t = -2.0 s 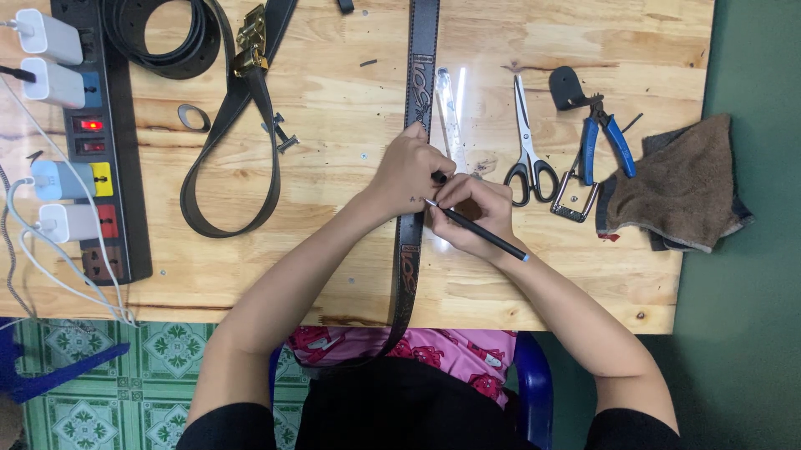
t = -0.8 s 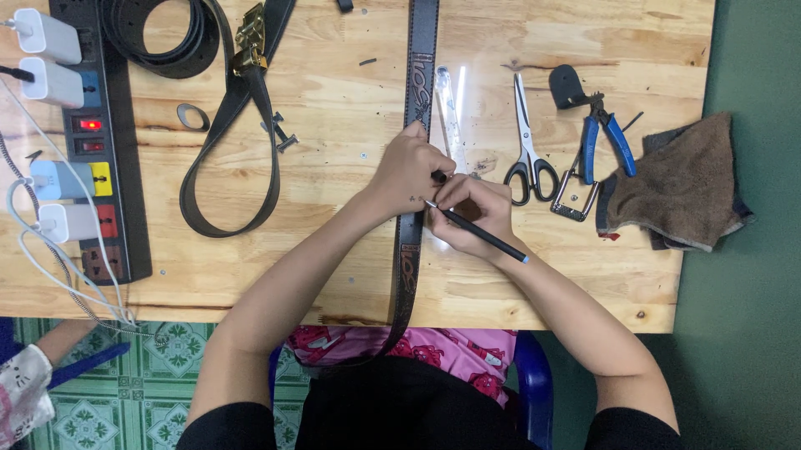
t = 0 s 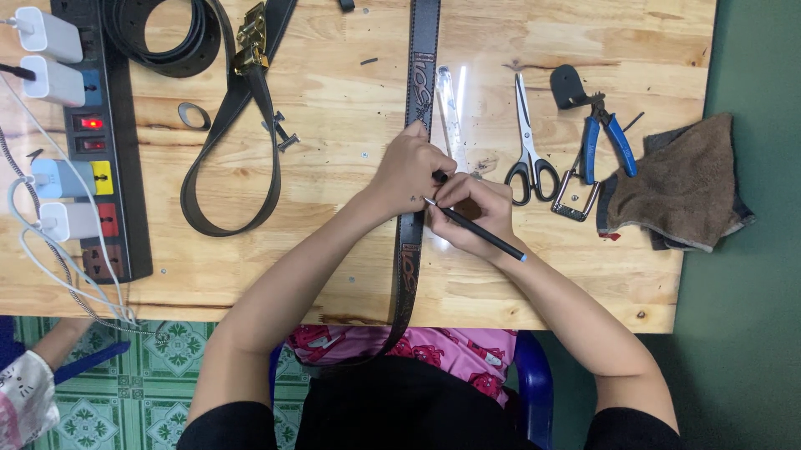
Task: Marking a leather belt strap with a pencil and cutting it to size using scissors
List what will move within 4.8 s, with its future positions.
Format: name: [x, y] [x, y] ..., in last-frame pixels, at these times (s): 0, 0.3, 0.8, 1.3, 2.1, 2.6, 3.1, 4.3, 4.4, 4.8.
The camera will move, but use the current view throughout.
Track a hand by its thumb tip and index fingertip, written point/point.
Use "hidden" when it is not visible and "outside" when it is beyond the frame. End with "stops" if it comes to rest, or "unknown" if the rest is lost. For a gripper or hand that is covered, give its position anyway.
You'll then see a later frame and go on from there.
black marking pen: [476, 230] [477, 230] [480, 231] [479, 231] [481, 232] [486, 243] [457, 254] [516, 202] [512, 178] [523, 175]
black pen cap: [439, 176] [439, 176] [439, 176] [440, 176] [440, 175] [433, 165] [434, 166] [405, 170] [406, 181] [412, 190]
left hand: [452, 186]/[430, 189] [453, 185]/[429, 190] [455, 183]/[427, 188] [455, 185]/[429, 190] [451, 185]/[429, 189] [448, 172]/[424, 181] [450, 175]/[426, 183] [434, 161]/[441, 149] [440, 176]/[439, 163] [448, 189]/[446, 177]
right hand: [425, 201]/[438, 207] [426, 199]/[441, 207] [430, 201]/[444, 207] [427, 202]/[443, 207] [428, 201]/[444, 207] [445, 216]/[438, 202] [428, 247]/[422, 222] [481, 176]/[489, 163] [493, 162]/[495, 153] [491, 157]/[483, 151]

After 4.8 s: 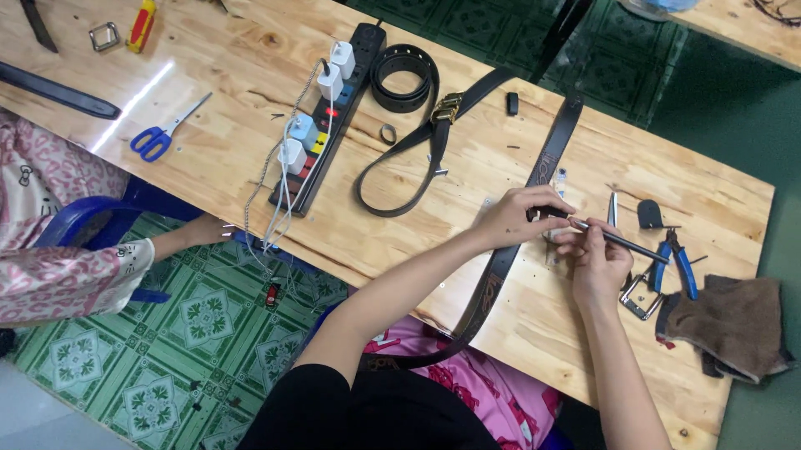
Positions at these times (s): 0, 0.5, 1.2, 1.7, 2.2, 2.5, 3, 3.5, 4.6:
black leather belt strap with lettering: [507, 250] [507, 250] [507, 250] [507, 250] [507, 250] [507, 250] [508, 243] [533, 210] [522, 218]
black marking pen: [619, 241] [603, 240] [546, 181] [501, 157] [497, 157] [486, 160] stops
black pen cap: [548, 211] [562, 225] hidden hidden hidden [462, 174] stops
black-handled scissors: [612, 212] [612, 212] [612, 212] [612, 212] [612, 212] [612, 212] [626, 229] [624, 230] [622, 221]
left hand: [571, 222]/[573, 212] [578, 233]/[582, 225] [557, 184]/[559, 185] [522, 153]/[502, 163] [508, 160]/[501, 151] [537, 231]/[516, 211] [522, 255]/[531, 228] [556, 196]/[556, 193] [546, 193]/[555, 192]
right hand: [594, 226]/[589, 220] [578, 231]/[588, 220] [619, 242]/[621, 211] [608, 233]/[624, 220] [596, 232]/[597, 233] [624, 227]/[624, 229] [617, 238]/[627, 226] [608, 234]/[628, 216] [606, 239]/[621, 206]

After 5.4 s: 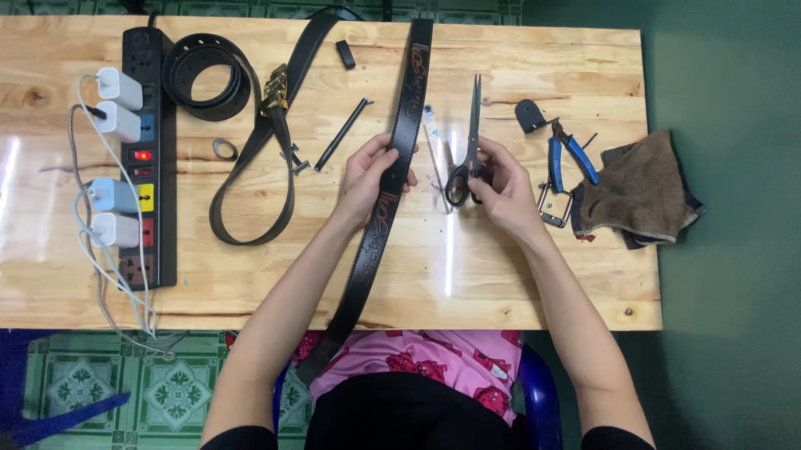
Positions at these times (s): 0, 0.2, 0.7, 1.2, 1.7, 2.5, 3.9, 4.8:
black-handled scissors: [472, 153] [469, 153] [470, 153] [474, 160] [466, 172] [449, 181] stops
left hand: [394, 152]/[405, 138] [398, 152]/[407, 138] [397, 150]/[404, 137] [399, 153]/[393, 127] [400, 155]/[408, 145] [404, 160]/[408, 154] [407, 160]/[410, 144] [407, 162]/[410, 144]
right hand: [470, 180]/[474, 135] [463, 184]/[470, 136] [458, 182]/[469, 149] [467, 170]/[488, 148] [465, 181]/[463, 165] [461, 190]/[452, 179] stops

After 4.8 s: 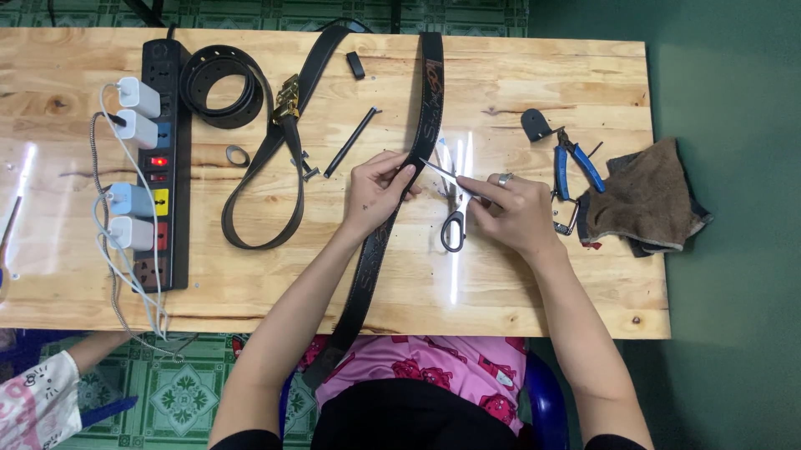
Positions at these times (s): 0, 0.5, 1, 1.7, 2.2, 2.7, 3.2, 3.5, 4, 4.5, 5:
black-handled scissors: [461, 189] [454, 191] [455, 188] [437, 183] [447, 181] [452, 180] [437, 189] [447, 183] stops
left hand: [415, 168]/[417, 150] [412, 169]/[420, 152] [409, 172]/[418, 154] [397, 171]/[402, 153] stops
right hand: [473, 199]/[462, 185] [466, 204]/[454, 190] [472, 197]/[458, 190] [453, 186]/[447, 182] [456, 192]/[446, 180] [445, 182]/[443, 179] [444, 196]/[443, 191] [446, 189]/[444, 182] [449, 196]/[441, 186] [463, 186]/[451, 175] [463, 190]/[442, 179]

